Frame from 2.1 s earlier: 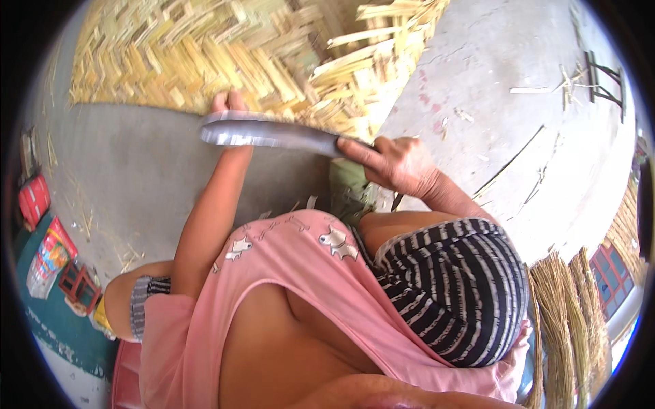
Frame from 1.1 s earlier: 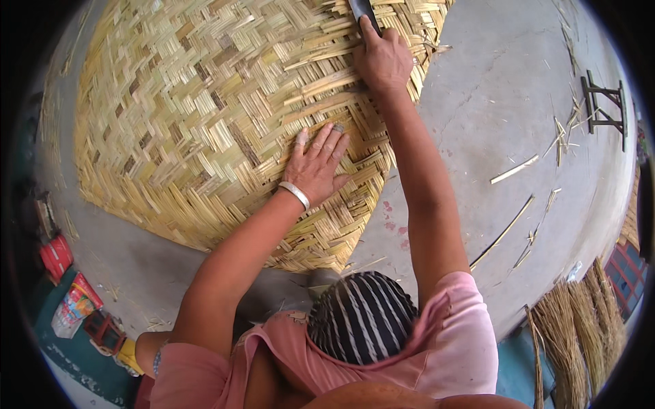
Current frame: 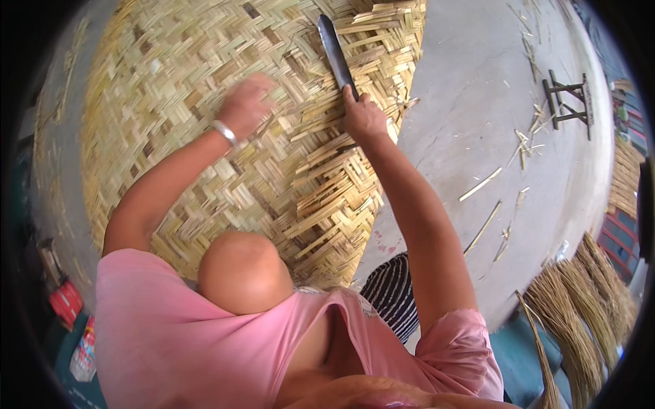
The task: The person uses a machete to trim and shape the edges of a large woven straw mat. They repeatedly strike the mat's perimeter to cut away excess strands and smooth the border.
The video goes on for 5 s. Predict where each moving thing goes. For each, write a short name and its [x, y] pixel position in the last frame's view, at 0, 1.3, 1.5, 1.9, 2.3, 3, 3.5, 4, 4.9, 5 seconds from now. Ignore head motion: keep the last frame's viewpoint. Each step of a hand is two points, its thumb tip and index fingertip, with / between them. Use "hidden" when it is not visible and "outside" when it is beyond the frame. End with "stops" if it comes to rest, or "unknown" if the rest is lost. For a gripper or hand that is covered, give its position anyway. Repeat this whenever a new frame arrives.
machete with a long dark blade: [337, 59] [315, 43] outside outside outside outside [187, 76] [191, 74] [188, 48] [201, 47]
left hand: [272, 102]/[272, 84] [200, 84]/[185, 71] [196, 86]/[181, 74] [193, 90]/[179, 75] [193, 90]/[179, 75] [203, 87]/[186, 76] [254, 122]/[219, 136] [259, 121]/[224, 135] [208, 174]/[189, 178] [212, 235]/[199, 244]
right hand: [354, 110]/[350, 88] [365, 86]/[339, 62] [379, 16]/outside [437, 23]/outside [405, 17]/[384, 2] [406, 20]/outside [241, 37]/[210, 45] [241, 42]/[213, 49] [245, 17]/[214, 25] [261, 7]/[223, 20]

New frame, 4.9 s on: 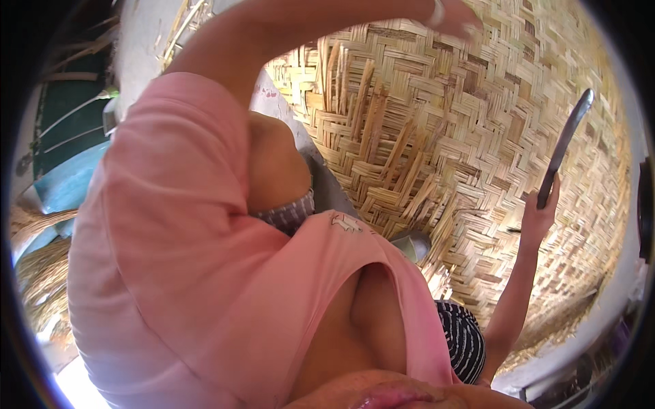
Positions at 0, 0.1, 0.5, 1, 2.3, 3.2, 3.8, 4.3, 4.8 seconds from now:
machete with a long dark blade: [562, 145] [555, 151] [330, 66] [327, 71] [330, 78] [327, 69] [320, 55] [322, 55] [326, 55]
left hand: [467, 30]/[480, 18] outside [308, 32]/[311, 26] [321, 34]/[319, 35] [322, 27]/[325, 21] [330, 26]/[326, 28] [329, 16]/[323, 31] [336, 19]/[329, 28] [330, 19]/[326, 30]
right hand: [533, 195]/[553, 176] [529, 212]/[551, 185] [354, 139]/[356, 91] [328, 118]/[338, 94] [332, 130]/[342, 101] [328, 118]/[339, 94] [320, 92]/[338, 75] stops

